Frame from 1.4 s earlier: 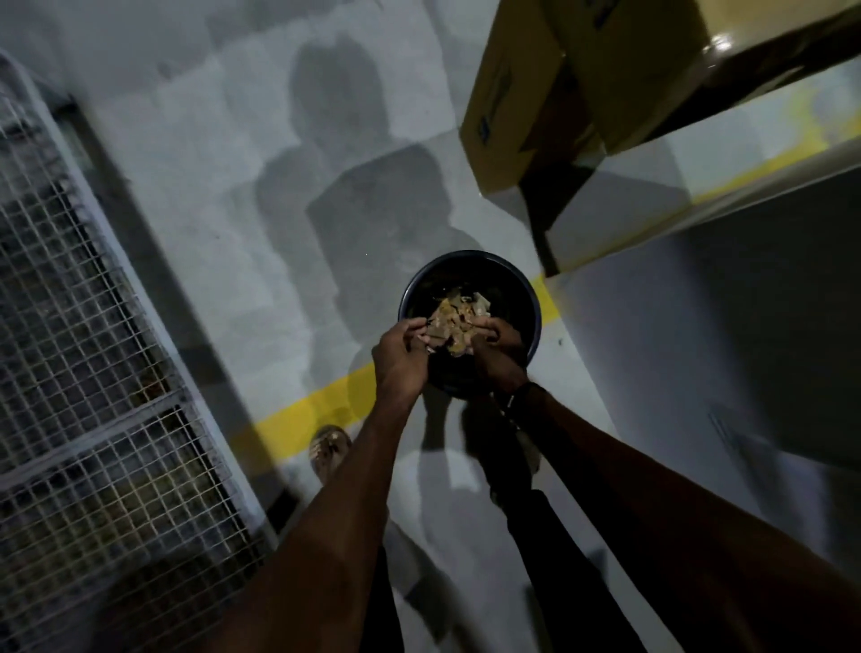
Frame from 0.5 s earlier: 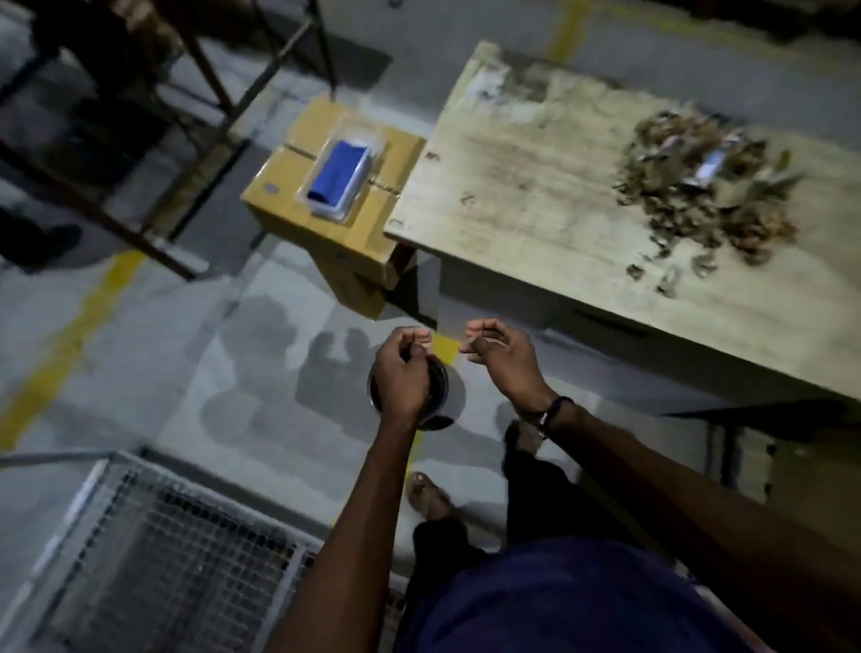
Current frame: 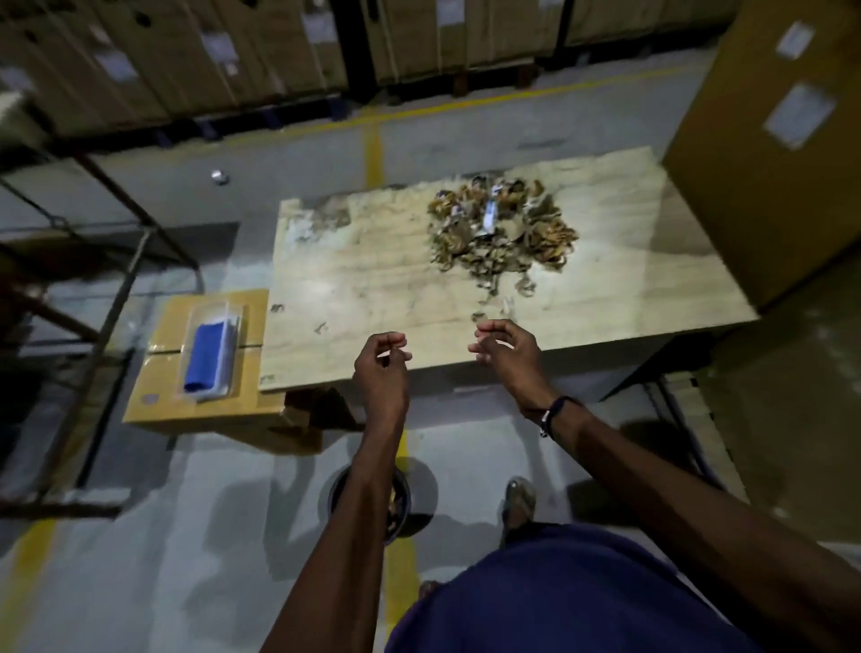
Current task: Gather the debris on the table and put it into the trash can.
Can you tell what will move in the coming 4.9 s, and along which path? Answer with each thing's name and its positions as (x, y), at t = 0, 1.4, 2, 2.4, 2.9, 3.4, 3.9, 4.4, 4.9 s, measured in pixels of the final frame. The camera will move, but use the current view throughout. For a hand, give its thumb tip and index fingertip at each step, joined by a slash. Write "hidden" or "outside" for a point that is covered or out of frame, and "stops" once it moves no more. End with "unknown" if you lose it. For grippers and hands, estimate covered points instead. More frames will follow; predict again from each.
bunch of cardboard and paper scraps: (490, 261) (485, 258) (494, 264) (496, 275) (498, 268) (500, 266) (499, 231) (498, 205) (409, 257)
left hand: (392, 354)/(402, 343) (481, 258)/(476, 243) (474, 244)/(464, 225) (484, 262)/(478, 249) (494, 253)/(495, 249) (499, 240)/(499, 235) (496, 199)/(497, 194) (493, 171)/(494, 167) (394, 232)/(392, 228)
right hand: (482, 340)/(478, 335) (496, 269)/(493, 260) (530, 270)/(538, 262) (515, 261)/(531, 250) (505, 258)/(508, 251) (507, 240)/(503, 236) (502, 201)/(500, 195) (500, 168)/(492, 164) (399, 232)/(386, 228)

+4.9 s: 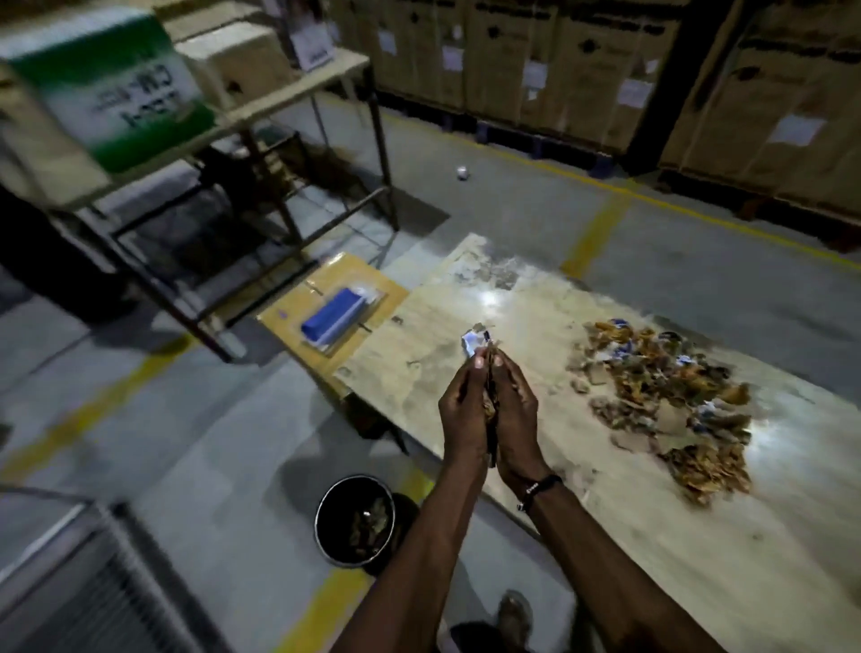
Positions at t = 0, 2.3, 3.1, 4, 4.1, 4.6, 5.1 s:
bunch of cardboard and paper scraps: (487, 390) (360, 529) stops
bunch of cardboard and tape scraps: hidden hidden (653, 432) (653, 432) (653, 432) (661, 433) (630, 457)
left hand: (484, 363)/(490, 353) (294, 522)/(301, 517) (386, 489)/(401, 491) (632, 472)/(627, 461) (636, 464)/(629, 447) (659, 434)/(670, 401) (620, 458)/(628, 441)
right hand: (489, 366)/(485, 350) (332, 497)/(335, 494) (477, 526)/(469, 503) (751, 545)/(750, 519) (736, 520)/(739, 496) (687, 445)/(693, 432) (648, 472)/(648, 457)

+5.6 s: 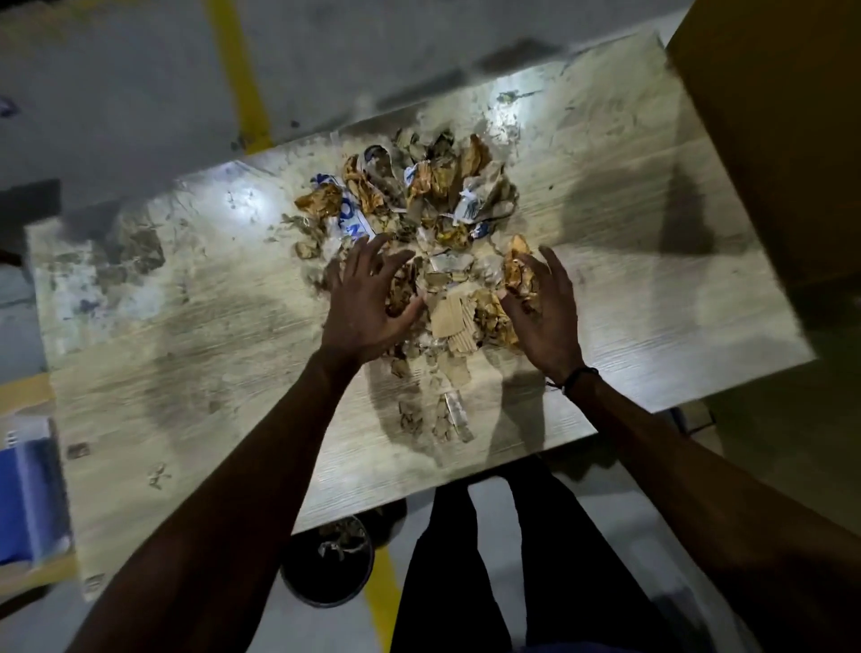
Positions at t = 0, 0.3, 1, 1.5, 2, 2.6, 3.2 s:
bunch of cardboard and tape scraps: (455, 312) (457, 324) (452, 310) (451, 316) (409, 309) (257, 595) outside
left hand: (425, 295)/(411, 257) (434, 324)/(429, 296) (444, 297)/(443, 278) (433, 288)/(430, 274) (379, 288)/(369, 268) (181, 639)/(150, 631) outside
right hand: (502, 293)/(518, 258) (492, 308)/(502, 280) (457, 291)/(459, 270) (447, 281)/(444, 266) (399, 279)/(393, 254) (188, 641)/(156, 620) outside

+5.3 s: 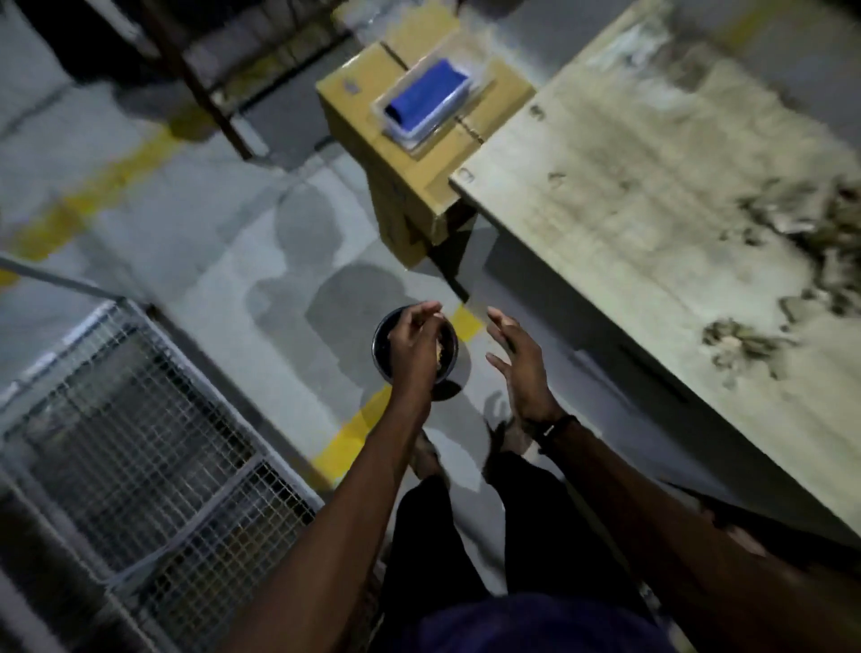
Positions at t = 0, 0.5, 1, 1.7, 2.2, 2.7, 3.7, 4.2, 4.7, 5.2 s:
bunch of crumpled brown tape and scraps: hidden (827, 267) (827, 267) (783, 331) (842, 280) (826, 285) (835, 293) (815, 308) outside outside
left hand: (436, 316)/(440, 308) (675, 314)/(685, 305) (797, 365)/(783, 331) (778, 365)/(807, 298) (837, 291)/(856, 238) (823, 268)/(823, 253) (858, 279)/(859, 279) (854, 292)/(851, 288) outside outside
right hand: (493, 320)/(481, 307) (789, 399)/(776, 369) (847, 427)/outside (768, 359)/(857, 354) (837, 312)/outside (860, 304)/outside outside (851, 295)/(832, 294) outside outside

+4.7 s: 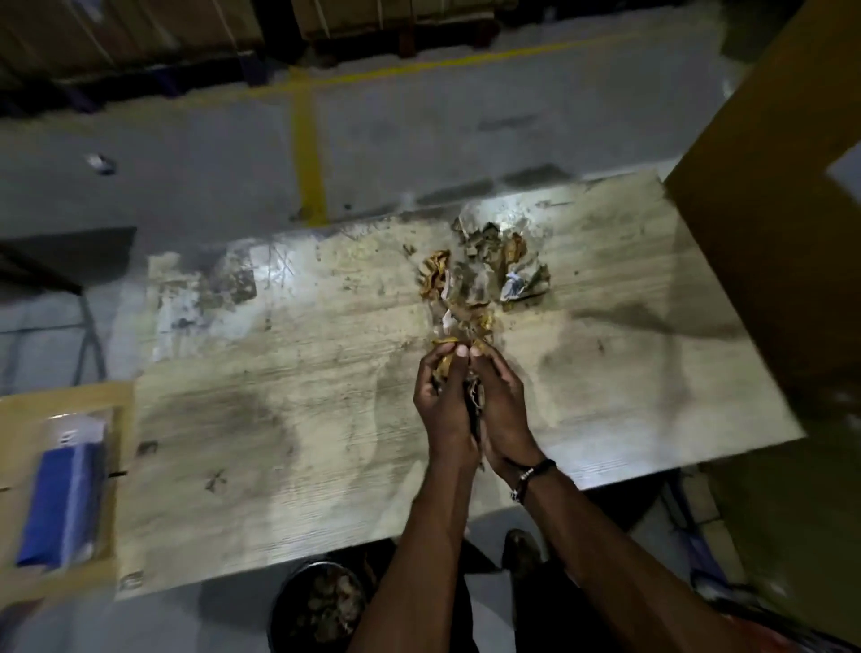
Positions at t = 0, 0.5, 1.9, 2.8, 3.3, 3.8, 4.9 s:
bunch of crumpled brown tape and scraps: (467, 373) (467, 350) outside outside (314, 617) (322, 617) (322, 617)
left hand: (465, 357)/(460, 351) (470, 340)/(463, 333) outside outside (292, 633)/(292, 625) outside (367, 640)/(378, 626)
right hand: (471, 358)/(463, 344) (476, 340)/(465, 319) outside outside (302, 605)/(304, 604) (313, 622)/(312, 617) (506, 575)/(483, 543)

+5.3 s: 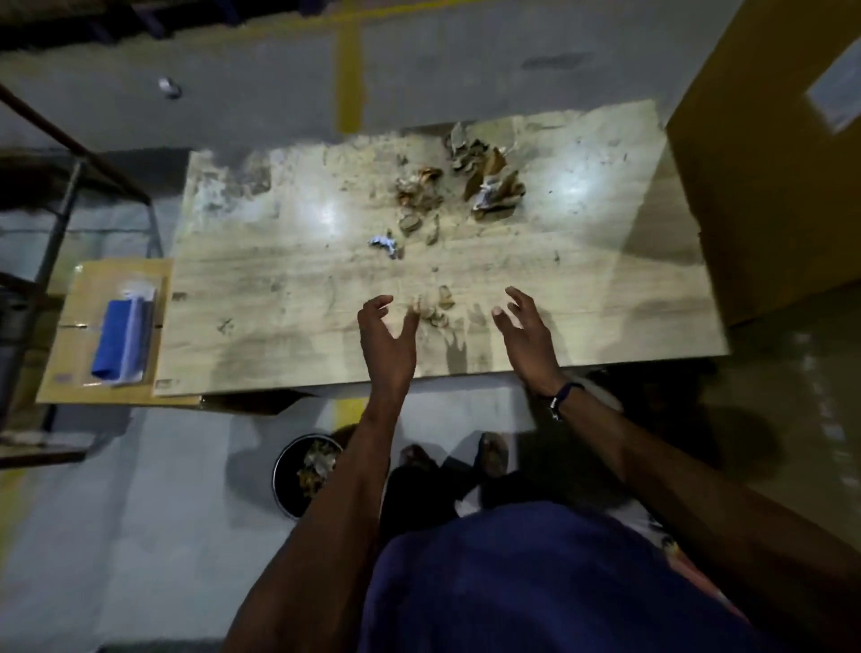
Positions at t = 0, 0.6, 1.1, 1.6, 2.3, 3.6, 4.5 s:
bunch of crumpled tape and white wrappers: (474, 189) (474, 189) (474, 189) (461, 187) (451, 215) (456, 248) (365, 337)
left hand: (414, 311)/(395, 303) (440, 305)/(394, 248) (445, 246)/(404, 193) (442, 193)/(434, 172) (427, 207)/(415, 193) (451, 219)/(451, 211) (347, 309)/(346, 306)
right hand: (496, 309)/(504, 290) (439, 308)/(477, 263) (459, 241)/(481, 208) (473, 164)/(481, 163) (470, 206)/(483, 182) (458, 216)/(458, 209) (352, 302)/(343, 300)

